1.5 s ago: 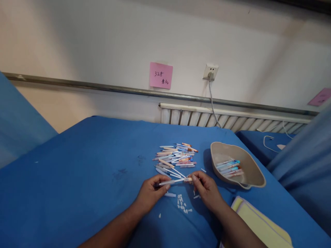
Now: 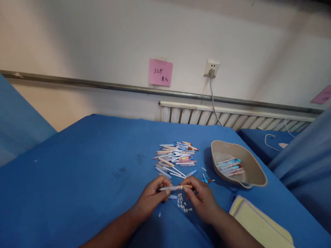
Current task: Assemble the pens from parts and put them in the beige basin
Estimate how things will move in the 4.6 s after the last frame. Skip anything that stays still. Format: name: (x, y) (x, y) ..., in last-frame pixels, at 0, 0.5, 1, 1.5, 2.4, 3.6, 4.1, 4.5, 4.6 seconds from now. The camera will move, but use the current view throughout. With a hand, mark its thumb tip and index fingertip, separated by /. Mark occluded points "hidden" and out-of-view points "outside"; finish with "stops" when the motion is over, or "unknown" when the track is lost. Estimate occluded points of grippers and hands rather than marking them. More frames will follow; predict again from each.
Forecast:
pale grey pen barrel with refill: (167, 188) (168, 189) (168, 189) (166, 188) (168, 191) (158, 175) stops
peach pen top with orange end: (186, 187) (187, 186) (187, 186) (189, 184) (186, 190) (191, 187) (189, 198) stops
left hand: (173, 191)/(171, 191) (174, 189)/(172, 191) (173, 189)/(172, 190) (172, 187)/(172, 187) (175, 193)/(174, 193) (161, 173)/(160, 175) (162, 174)/(161, 176) stops
right hand: (185, 188)/(182, 190) (186, 187)/(182, 189) (185, 187)/(183, 190) (189, 185)/(185, 187) (182, 191)/(182, 197) (189, 188)/(187, 190) (195, 174)/(190, 168) (193, 170)/(189, 165) (193, 170)/(191, 168)

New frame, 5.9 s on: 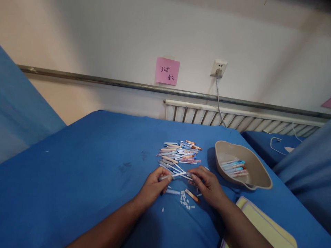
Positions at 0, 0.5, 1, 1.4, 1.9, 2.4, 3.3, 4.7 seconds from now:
pale grey pen barrel with refill: (166, 177) (170, 183) (170, 184) (170, 185) (169, 185) (169, 184) (177, 180) (175, 176)
pale grey pen top: (191, 175) (187, 182) (187, 184) (186, 186) (186, 186) (184, 185) (191, 182) (194, 180)
left hand: (173, 177)/(171, 178) (176, 185)/(175, 186) (177, 186)/(175, 188) (176, 186)/(174, 188) (177, 186)/(174, 188) (177, 186)/(174, 188) (174, 177)/(174, 180) (174, 181)/(172, 175)
right hand: (193, 176)/(188, 175) (187, 184)/(183, 183) (186, 187)/(183, 188) (187, 189)/(185, 187) (186, 190)/(184, 188) (186, 189)/(183, 188) (188, 184)/(187, 185) (188, 181)/(188, 181)

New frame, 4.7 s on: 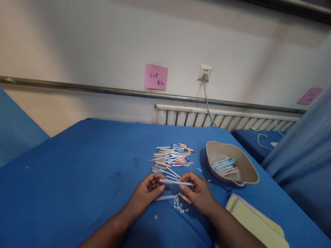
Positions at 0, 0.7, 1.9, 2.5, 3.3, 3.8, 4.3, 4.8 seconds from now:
pale grey pen barrel with refill: (168, 181) (195, 165) hidden hidden hidden hidden hidden hidden
pale grey pen top: (186, 183) (207, 169) hidden hidden hidden hidden hidden hidden
light blue pen barrel: (165, 198) (165, 198) (165, 198) (165, 198) (165, 198) (164, 196) (161, 184) (161, 183)
white pen refill: hidden hidden (177, 179) (174, 175) (174, 173) (177, 177) stops
left hand: (167, 186)/(165, 181) (167, 185)/(165, 178) (161, 181)/(161, 178) (164, 182)/(164, 180) (162, 185)/(164, 185) (165, 195)/(167, 195) (162, 183)/(164, 183) (162, 182)/(164, 183)
right hand: (181, 186)/(181, 185) (206, 171)/(200, 167) (191, 177)/(189, 180) (181, 181)/(181, 181) (183, 180)/(180, 177) (187, 174)/(184, 179) (189, 174)/(187, 179) (190, 173)/(188, 179)

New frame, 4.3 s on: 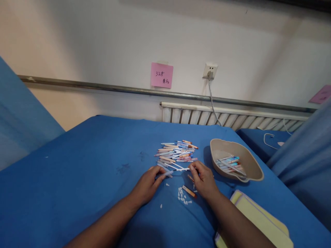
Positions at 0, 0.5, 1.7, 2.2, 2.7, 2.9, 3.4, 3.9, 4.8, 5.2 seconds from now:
light blue pen barrel: (165, 175) (165, 174) (168, 181) (165, 189) (168, 193) (169, 192) (173, 190) (164, 169) (162, 167) (161, 166)
white pen refill: (182, 169) (182, 169) (177, 181) hidden hidden hidden hidden (168, 163) (165, 161) (164, 160)
left hand: (166, 175)/(168, 176) (166, 174)/(168, 175) (171, 185)/(171, 177) (173, 189)/(173, 191) (174, 196)/(175, 197) (175, 196)/(176, 198) (176, 193)/(175, 196) (168, 172)/(167, 173) (165, 168)/(163, 168) (164, 168)/(162, 168)
right hand: (192, 167)/(190, 173) (193, 167)/(191, 172) (180, 179)/(176, 178) (177, 185)/(175, 189) (176, 190)/(172, 189) (175, 193)/(171, 187) (173, 192)/(171, 184) (182, 178)/(178, 179) (188, 203)/(185, 199) (174, 218)/(174, 211)

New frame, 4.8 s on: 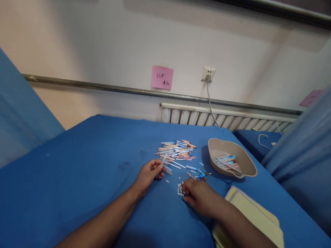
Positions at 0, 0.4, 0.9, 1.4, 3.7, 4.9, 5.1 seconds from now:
light blue pen barrel: (162, 164) (161, 163) (161, 164) (160, 165) (166, 163) (156, 158) (157, 158)
white pen refill: (165, 158) (164, 156) (164, 159) (163, 158) (169, 152) (158, 147) (159, 147)
left hand: (165, 165)/(163, 165) (164, 165)/(163, 164) (165, 166)/(162, 167) (163, 167)/(161, 167) (169, 159)/(169, 160) (159, 153)/(159, 155) (160, 154)/(160, 155)
right hand: (187, 197)/(184, 194) (174, 210)/(174, 204) unknown

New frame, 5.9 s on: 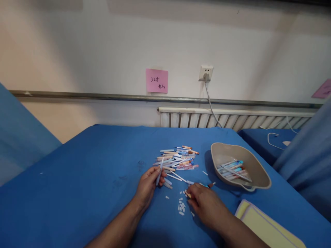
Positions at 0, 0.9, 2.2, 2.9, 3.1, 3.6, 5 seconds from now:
peach pen top with orange end: (188, 196) (188, 196) (190, 184) (194, 182) (192, 185) (192, 189) (193, 188)
light blue pen barrel: (159, 175) (161, 174) (170, 177) (171, 186) (172, 188) (172, 189) (175, 188)
white pen refill: (162, 162) (164, 162) (175, 171) (183, 183) (183, 186) hidden hidden
left hand: (163, 169)/(164, 172) (165, 169)/(165, 171) (173, 178)/(171, 178) (177, 188)/(177, 188) (179, 191)/(179, 191) (179, 193)/(180, 192) (180, 193)/(177, 187)
right hand: (192, 201)/(188, 199) (200, 187)/(200, 190) (191, 186)/(192, 188) (194, 183)/(193, 185) (193, 186)/(190, 188) (190, 189)/(189, 193) (189, 190)/(187, 192)

